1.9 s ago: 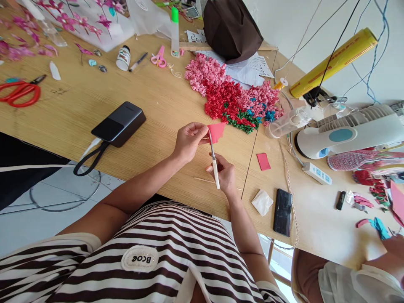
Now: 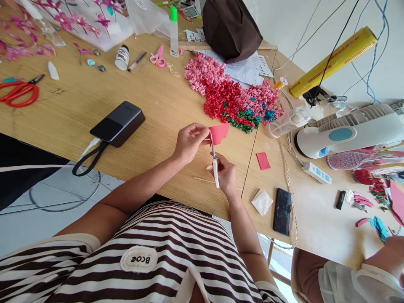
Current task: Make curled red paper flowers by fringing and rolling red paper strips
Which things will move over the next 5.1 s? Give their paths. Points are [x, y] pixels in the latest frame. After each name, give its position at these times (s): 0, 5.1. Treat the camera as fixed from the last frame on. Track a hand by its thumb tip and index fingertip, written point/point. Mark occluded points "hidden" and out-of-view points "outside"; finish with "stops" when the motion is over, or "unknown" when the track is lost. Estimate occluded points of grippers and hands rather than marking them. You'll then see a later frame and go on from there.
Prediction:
red paper strip: [218, 133] [200, 127]
left hand: [213, 128]/[205, 133] [204, 122]/[200, 121]

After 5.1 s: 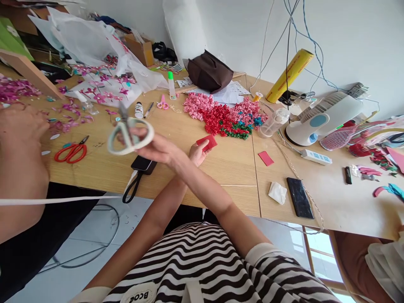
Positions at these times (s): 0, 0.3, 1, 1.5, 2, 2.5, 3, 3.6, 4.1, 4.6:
white-handled scissors: hidden [222, 151] [230, 164] stops
left hand: [210, 139]/[207, 139] [211, 137]/[209, 137] [217, 139]/[209, 142] [218, 141]/[208, 143] [217, 141]/[208, 143] [217, 140]/[207, 144] [217, 140]/[208, 143] [219, 141]/[208, 143] [221, 142]/[211, 141] [223, 142]/[209, 144]

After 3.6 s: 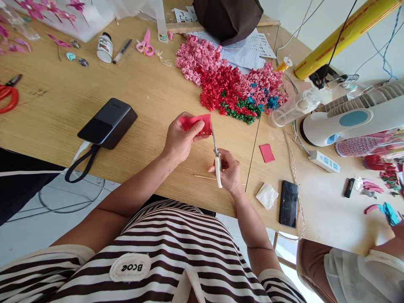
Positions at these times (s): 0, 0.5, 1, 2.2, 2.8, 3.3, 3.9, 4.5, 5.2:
red paper strip: [197, 124] [197, 124] [197, 125] [200, 127] [202, 129] stops
left hand: [207, 122]/[193, 122] [210, 125]/[198, 119] [211, 126]/[194, 124] [212, 128]/[197, 126] [214, 130]/[199, 128] [215, 131]/[201, 130] [212, 126]/[205, 126] stops

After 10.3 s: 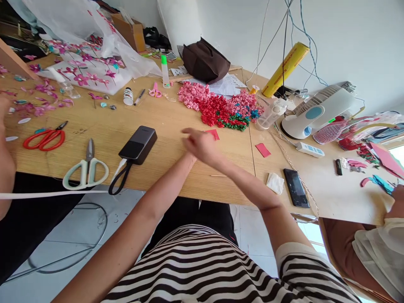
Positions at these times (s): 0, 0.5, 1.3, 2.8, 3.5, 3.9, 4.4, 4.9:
red paper strip: [212, 135] [225, 150] [223, 151] [226, 150] [226, 150] [227, 150] stops
thin wooden skewer: [223, 176] [225, 178] [229, 154] [234, 156] [235, 154] [236, 155] stops
left hand: [207, 131]/[210, 131] [225, 143]/[224, 145] [211, 133]/[223, 144] [224, 154]/[231, 148] [221, 152]/[229, 146] [223, 153]/[230, 147] [228, 156]/[233, 150] [226, 155]/[231, 151]
right hand: [185, 139]/[181, 133] [236, 176]/[235, 180] [236, 154]/[230, 156] [231, 155]/[233, 151] [228, 158]/[230, 148] [229, 155]/[229, 151] [232, 154]/[232, 148] [226, 157]/[228, 146]

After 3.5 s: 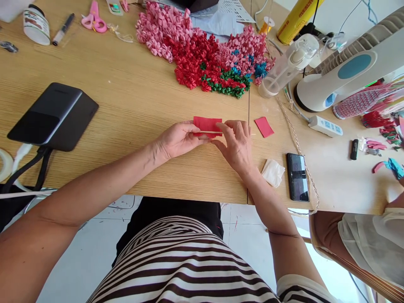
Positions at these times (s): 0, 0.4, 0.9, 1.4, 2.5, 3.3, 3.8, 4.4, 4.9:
red paper strip: [208, 126] [208, 127] [211, 131] [211, 131] [211, 132] [214, 135] [209, 134] [210, 137] [208, 128]
thin wooden skewer: [222, 134] [222, 135] [226, 137] [225, 138] [223, 140] [224, 144] [222, 142] [223, 145] [216, 137]
left hand: [200, 130]/[213, 121] [203, 132]/[212, 123] [208, 137]/[216, 129] [207, 135]/[213, 129] [210, 137]/[213, 132] [211, 140]/[214, 137] [208, 137]/[212, 133] [211, 143]/[208, 139] [201, 127]/[208, 123]
right hand: [211, 139]/[214, 124] [212, 135]/[213, 128] [217, 134]/[217, 124] [208, 138]/[211, 121] [202, 141]/[206, 123] [210, 136]/[212, 120] [201, 142]/[204, 123] [206, 137]/[203, 126] [225, 138]/[224, 140]

